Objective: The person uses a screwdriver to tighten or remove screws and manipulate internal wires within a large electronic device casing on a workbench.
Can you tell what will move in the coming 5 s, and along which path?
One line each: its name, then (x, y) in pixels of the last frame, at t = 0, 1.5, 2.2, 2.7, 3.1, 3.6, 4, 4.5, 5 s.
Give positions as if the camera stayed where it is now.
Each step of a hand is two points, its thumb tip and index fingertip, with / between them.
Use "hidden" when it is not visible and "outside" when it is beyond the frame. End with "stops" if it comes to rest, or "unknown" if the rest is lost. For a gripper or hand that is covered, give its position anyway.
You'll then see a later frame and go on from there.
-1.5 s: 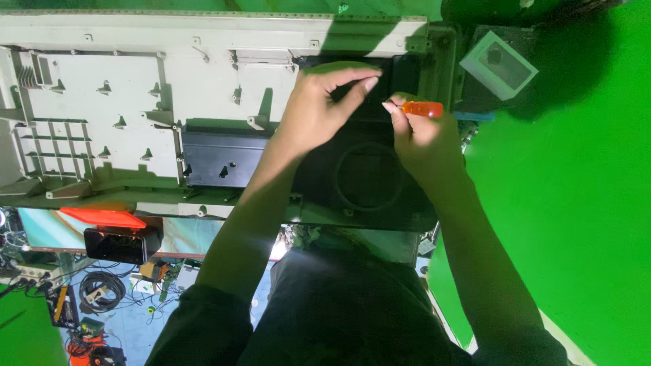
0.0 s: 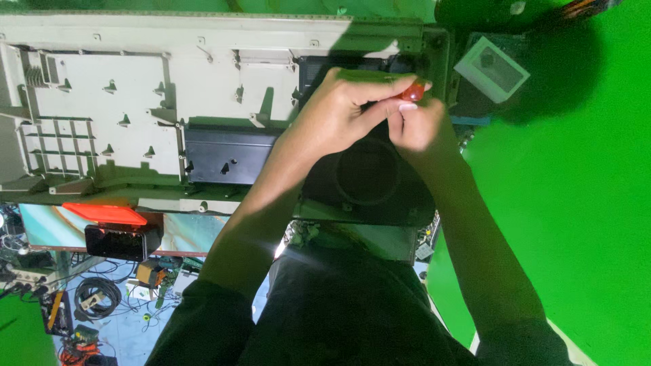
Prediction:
orange-handled screwdriver: (412, 93) (400, 93) (396, 87) (399, 93) (394, 83) (395, 86) (401, 85) (397, 88) (397, 82)
left hand: (400, 102)/(417, 78) (382, 98)/(393, 90) (379, 94)/(393, 85) (378, 95)/(390, 87) (377, 93)/(394, 81) (376, 97)/(395, 82) (378, 97)/(390, 94) (378, 97)/(392, 90) (379, 93)/(386, 89)
right hand: (393, 104)/(397, 108) (410, 102)/(411, 82) (397, 95)/(403, 77) (391, 100)/(400, 82) (396, 94)/(397, 68) (388, 95)/(399, 78) (394, 101)/(397, 70) (390, 95)/(400, 76) (392, 91)/(399, 76)

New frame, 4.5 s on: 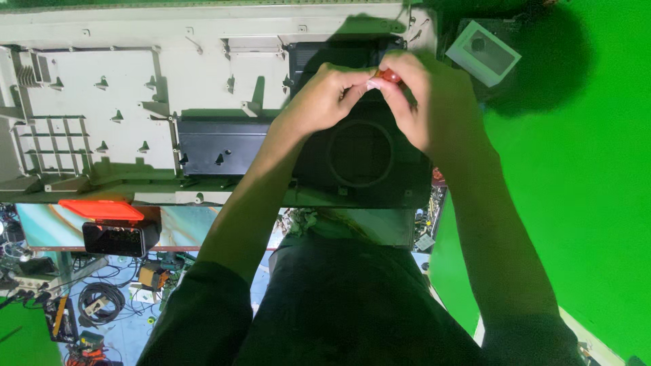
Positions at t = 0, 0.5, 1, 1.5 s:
right hand: (379, 81)/(387, 61) (380, 76)/(386, 62) (384, 82)/(388, 54) (373, 89)/(382, 75)

